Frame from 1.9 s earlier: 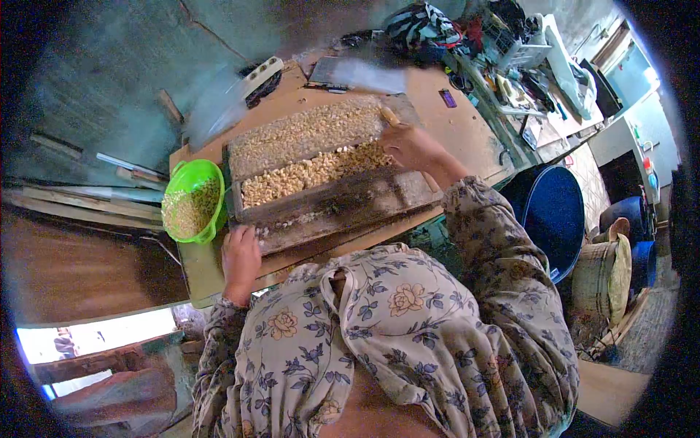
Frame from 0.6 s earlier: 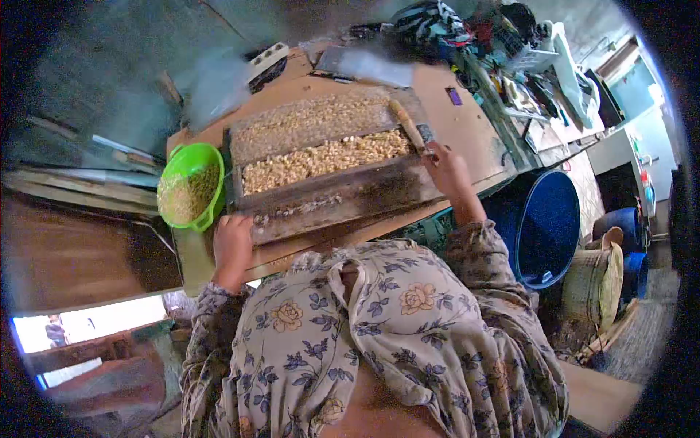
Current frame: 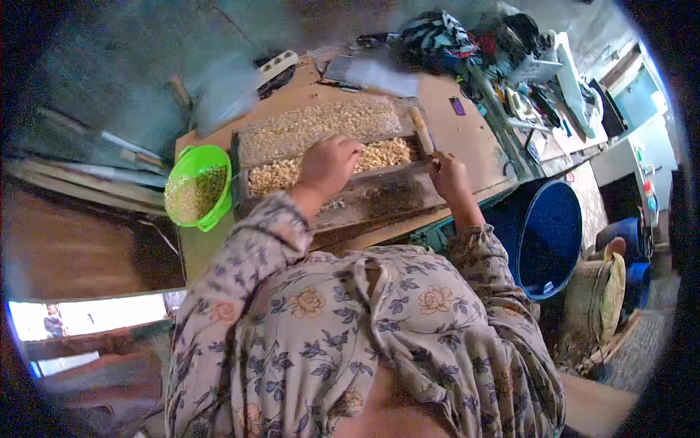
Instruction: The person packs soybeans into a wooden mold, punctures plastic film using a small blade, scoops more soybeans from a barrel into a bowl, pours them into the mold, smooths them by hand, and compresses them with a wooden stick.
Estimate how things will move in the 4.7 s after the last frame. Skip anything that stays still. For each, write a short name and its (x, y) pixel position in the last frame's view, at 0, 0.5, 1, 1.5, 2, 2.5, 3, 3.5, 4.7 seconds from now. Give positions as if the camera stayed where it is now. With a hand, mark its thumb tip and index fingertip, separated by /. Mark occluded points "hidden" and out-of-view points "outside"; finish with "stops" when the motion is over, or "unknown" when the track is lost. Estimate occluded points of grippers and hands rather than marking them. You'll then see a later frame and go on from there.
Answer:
green plastic bowl: (198, 187) (198, 187) (184, 160) (301, 110) (337, 115) (324, 121) (310, 130) (317, 133) (232, 128)
wooden stick: (422, 134) (419, 127) (416, 121) (413, 115) stops
left hand: (356, 156)/(355, 150) (181, 215)/(163, 211) (185, 196)/(183, 189) (268, 156)/(268, 150) (319, 154)/(319, 151) (302, 162)/(301, 158) (288, 173)/(287, 155) (292, 176)/(295, 163) (218, 176)/(216, 171)
right hand: (432, 165)/(433, 157) (378, 133)/(379, 129) (343, 130)/(340, 102) (316, 104)/(317, 105) (326, 106)/(303, 108) (417, 68)/(404, 69) (416, 126)/(410, 125) (422, 98)/(419, 97) (423, 140)/(421, 131)

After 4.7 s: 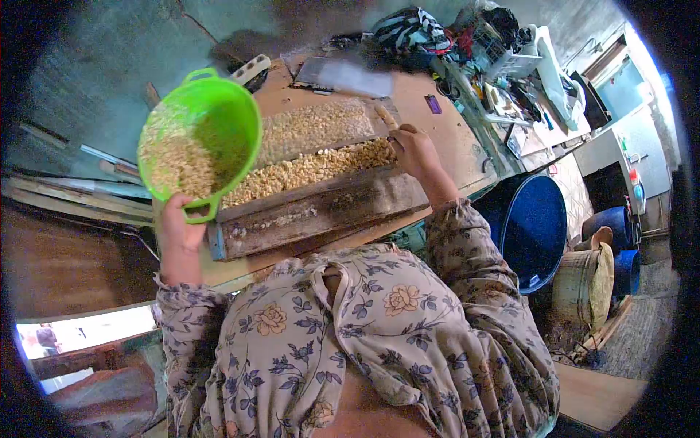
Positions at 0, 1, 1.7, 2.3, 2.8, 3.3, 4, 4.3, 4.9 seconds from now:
green plastic bowl: (200, 142) (299, 150) (280, 161) (281, 162) (276, 149) (166, 158) (176, 158) stops
wooden stick: (387, 118) (387, 118) (387, 118) (387, 118) (387, 118) (387, 118) (380, 176) (283, 198) (224, 220)
left hand: (189, 193)/(188, 187) (266, 194)/(268, 187) (252, 206)/(255, 195) (254, 210)/(257, 195) (248, 198)/(248, 192) (168, 177)/(168, 176) (195, 191)/(201, 189) (216, 199)/(215, 196) (214, 200)/(213, 202)
right hand: (397, 144)/(395, 133) (313, 136)/(303, 126) (389, 148)/(385, 146) (388, 147)/(386, 143) (378, 123)/(383, 111) (414, 172)/(416, 171) (387, 208)/(388, 200) (298, 235)/(299, 226) (241, 255)/(243, 241)

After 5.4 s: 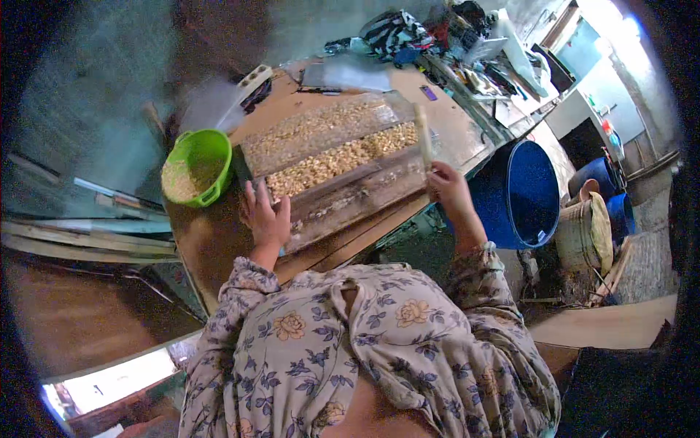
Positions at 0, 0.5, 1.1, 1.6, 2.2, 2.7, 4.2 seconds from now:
wooden stick: (424, 145) (434, 120) (441, 114) stops
left hand: (285, 197)/(260, 180) (292, 188)/(262, 175) (305, 185)/(279, 172) (308, 182)/(284, 165) (328, 179)/(302, 156) (288, 208)/(286, 186) (270, 182)/(266, 149)
right hand: (428, 171)/(427, 164) (442, 139)/(441, 134) (432, 133)/(435, 122) (428, 139)/(420, 119) (411, 148)/(398, 127) (429, 150)/(419, 135) (412, 124)/(411, 123)

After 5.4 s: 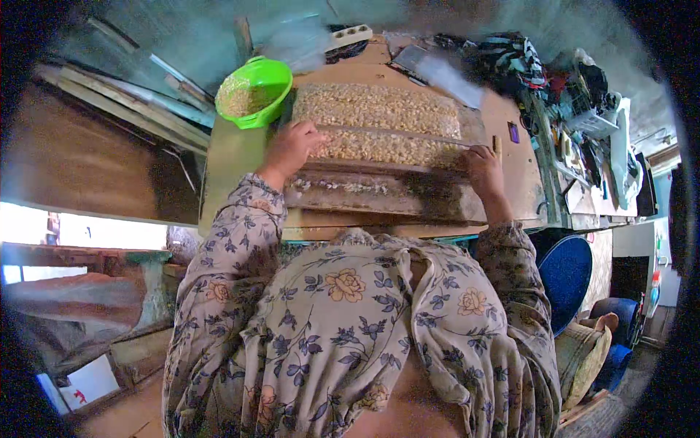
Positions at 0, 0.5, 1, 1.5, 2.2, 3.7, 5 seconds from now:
small dark blade: (539, 207) (539, 207) (539, 207) (545, 206) (541, 206) (380, 149) (314, 140)
left hand: (312, 149)/(322, 141) (300, 146)/(307, 144) (399, 161)/(406, 136) (396, 157)/(406, 137) (390, 155)/(404, 139) (323, 172)/(320, 142) (304, 171)/(295, 146)
right hand: (468, 162)/(464, 155) (472, 165)/(467, 158) (472, 168)/(469, 162) (536, 213)/(540, 211) (543, 211)/(544, 215) (397, 160)/(390, 148) (335, 150)/(327, 140)

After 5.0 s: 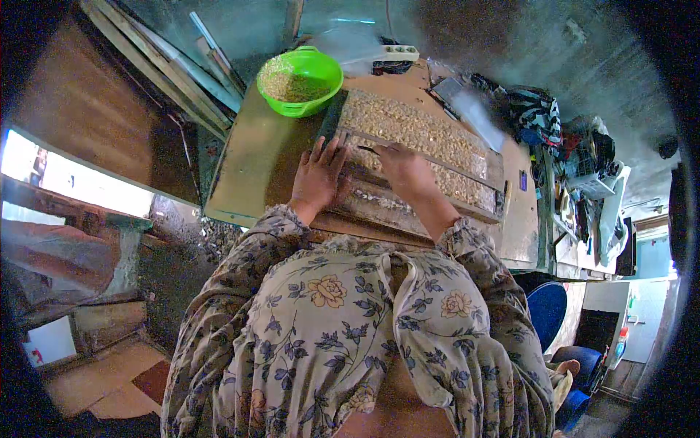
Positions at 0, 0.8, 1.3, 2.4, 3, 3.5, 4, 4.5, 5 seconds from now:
rectangular wooden mold frame: (432, 189) (432, 189) (432, 189) (432, 189) (432, 189) (432, 189) (419, 180) (414, 217) (411, 208)
small dark blade: (369, 149) (520, 194) (507, 213) (516, 203) (538, 254) hidden hidden hidden hidden
left hand: (346, 176)/(344, 149) (423, 186)/(434, 157) (443, 198)/(453, 174) (441, 201)/(454, 172) (452, 213)/(469, 185) (325, 132)/(315, 117) (334, 134)/(325, 134) (331, 193)/(322, 178) (342, 151)/(334, 152)
right hand: (386, 164)/(380, 152) (519, 204)/(521, 197) (504, 222)/(502, 215) (509, 209)/(512, 202) (530, 254)/(532, 256) (541, 229)/(541, 228) (504, 198)/(505, 200) (491, 246)/(502, 241) (448, 249)/(459, 232)

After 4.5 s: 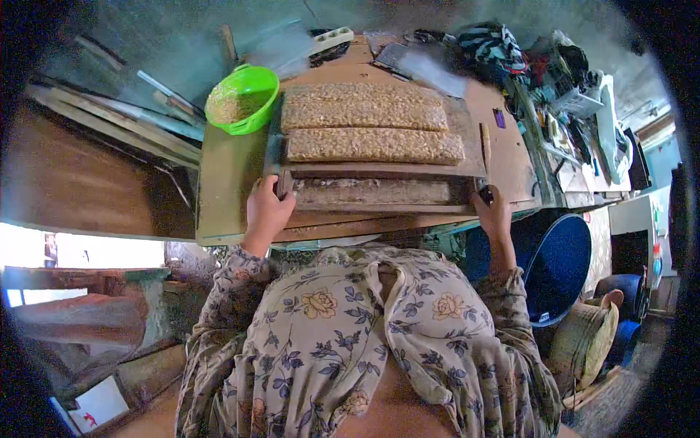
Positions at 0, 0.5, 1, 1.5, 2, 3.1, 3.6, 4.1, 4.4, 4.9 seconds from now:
rectangular wooden mold frame: (383, 188) (377, 181) (375, 178) (374, 177) (374, 177) (376, 176) (391, 179) stops
clear plastic sheet: hidden hidden hidden hidden hidden hidden (435, 70) (435, 70) (435, 67) outside
left hand: (289, 191)/(278, 180) (289, 149)/(285, 152) (285, 149)/(284, 152) (280, 147)/(280, 150) (279, 147)/(277, 150) (280, 149)/(275, 146) (308, 162)/(289, 145) (315, 165)/(294, 140) stops
right hand: (474, 194)/(486, 186) (423, 210)/(429, 189) (422, 202)/(427, 188) (423, 198)/(426, 184) (421, 198)/(424, 185) (416, 202)/(421, 181) (480, 115)/(482, 108) (451, 91)/(452, 83) (455, 81)/(455, 81) (469, 9)/(475, 14)

